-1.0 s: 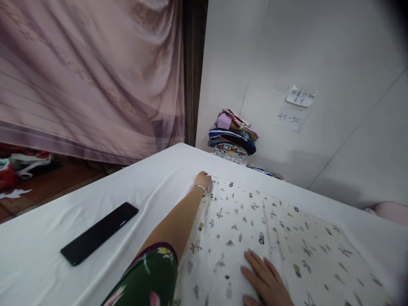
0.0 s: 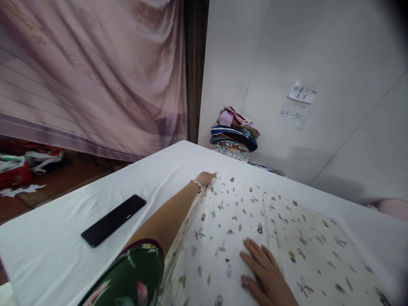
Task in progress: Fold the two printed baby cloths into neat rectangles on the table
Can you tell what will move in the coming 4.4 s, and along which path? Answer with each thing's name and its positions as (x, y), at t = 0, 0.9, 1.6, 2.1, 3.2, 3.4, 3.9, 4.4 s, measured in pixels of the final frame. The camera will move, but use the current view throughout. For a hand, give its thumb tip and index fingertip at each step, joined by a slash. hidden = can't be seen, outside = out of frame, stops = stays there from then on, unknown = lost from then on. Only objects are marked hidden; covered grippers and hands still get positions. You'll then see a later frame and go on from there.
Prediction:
white printed baby cloth: (268, 238) (270, 242) (272, 250) (277, 257) (284, 296) (285, 298) (280, 299) outside
left hand: (216, 175)/(212, 182) (210, 199)/(204, 199) (203, 217)/(193, 220) (198, 224)/(188, 231) (175, 275)/(170, 267) (163, 295)/(163, 273) outside/(149, 290) outside/(152, 299)
right hand: (248, 278)/(241, 254) (248, 279)/(241, 255) (248, 280)/(242, 256) (249, 281)/(243, 257) outside outside outside outside

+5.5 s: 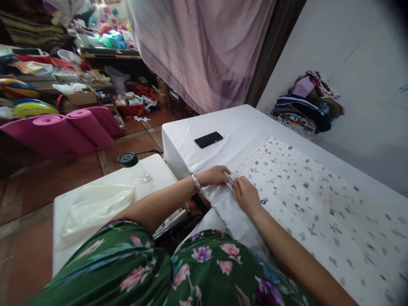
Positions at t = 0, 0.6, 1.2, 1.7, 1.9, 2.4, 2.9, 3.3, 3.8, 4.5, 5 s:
white printed baby cloth: (310, 206) (313, 205) (313, 205) (315, 207) (315, 207) (314, 210) (316, 213) (312, 216) (310, 218) (311, 210) (311, 207)
left hand: (228, 182)/(232, 177) (230, 182)/(230, 175) (229, 182)/(228, 177) (231, 184)/(232, 176) (230, 184)/(234, 175) (231, 183)/(234, 175) (231, 183)/(233, 175) (235, 177)/(234, 176) (232, 178)/(233, 175) (230, 180)/(229, 180) (229, 180)/(231, 175)
right hand: (235, 183)/(234, 187) (234, 184)/(232, 189) (234, 185)/(230, 186) (233, 187)/(230, 186) (236, 188)/(231, 184) (240, 186)/(233, 179) (235, 190)/(229, 181) (236, 187)/(231, 180) (234, 186)/(231, 183) (243, 178)/(240, 178) (236, 183)/(233, 180)

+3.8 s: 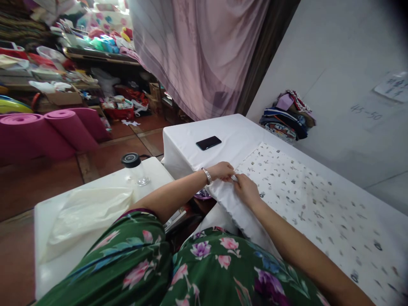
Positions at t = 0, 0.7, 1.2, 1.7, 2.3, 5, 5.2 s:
white printed baby cloth: (300, 203) (299, 199) (298, 197) (297, 197) (293, 194) (280, 196) (280, 196)
left hand: (234, 174)/(234, 173) (232, 177)/(231, 177) (231, 177)/(232, 173) (231, 180)/(232, 169) (228, 175)/(226, 170) (249, 155)/(249, 154) (254, 149)/(253, 149)
right hand: (236, 182)/(233, 179) (244, 174)/(241, 174) (238, 179)/(235, 176) (233, 181)/(230, 181) (239, 191)/(235, 187) unknown

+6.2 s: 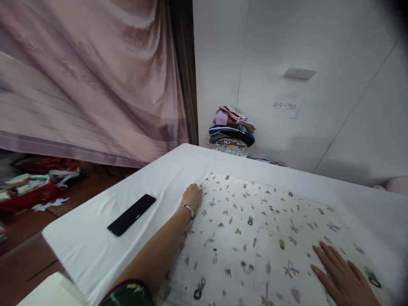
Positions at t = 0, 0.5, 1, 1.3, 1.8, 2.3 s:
left hand: (200, 190)/(199, 190) (217, 189)/(210, 180) (216, 188)/(211, 179) (218, 187)/(210, 178) (234, 181)/(227, 173) (222, 191)/(219, 181)
right hand: (323, 281)/(312, 256) (316, 266)/(312, 244) (310, 208)/(315, 201) (312, 207)/(319, 203) (275, 194)/(279, 187) (286, 221)/(287, 209)

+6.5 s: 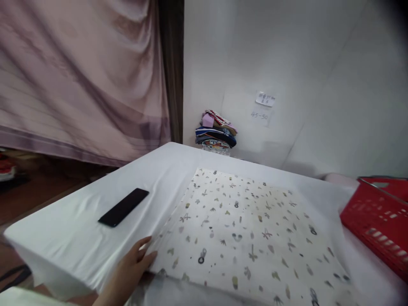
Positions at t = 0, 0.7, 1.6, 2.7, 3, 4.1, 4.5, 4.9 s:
white printed baby cloth: (239, 224) (230, 226) (199, 218) (199, 220) (198, 217) (197, 210) (247, 206) (246, 206)
left hand: (155, 248)/(153, 239) (161, 251)/(153, 261) (153, 251)/(151, 259) (168, 249)/(165, 240) (156, 250)/(157, 249) (143, 223)/(147, 215) (210, 201)/(210, 201) (205, 201)/(202, 202)

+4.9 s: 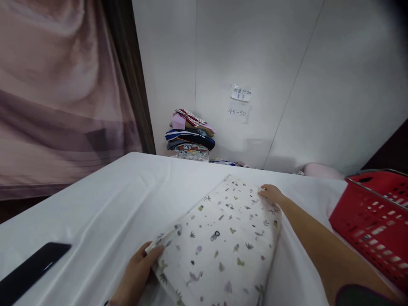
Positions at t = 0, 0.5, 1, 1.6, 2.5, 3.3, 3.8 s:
white printed baby cloth: (226, 231) (227, 231) (229, 234) (232, 238) (228, 238) (232, 242) (230, 248)
left hand: (164, 245)/(162, 244) (162, 243)/(159, 236) (163, 242)/(158, 235) (162, 248)/(158, 239) (161, 252)/(160, 240) stops
right hand: (259, 192)/(259, 189) (277, 192)/(280, 197) (284, 203)/(290, 208) (269, 199)/(272, 201) (239, 181)/(239, 181) (219, 214)/(221, 200) outside/(216, 298)

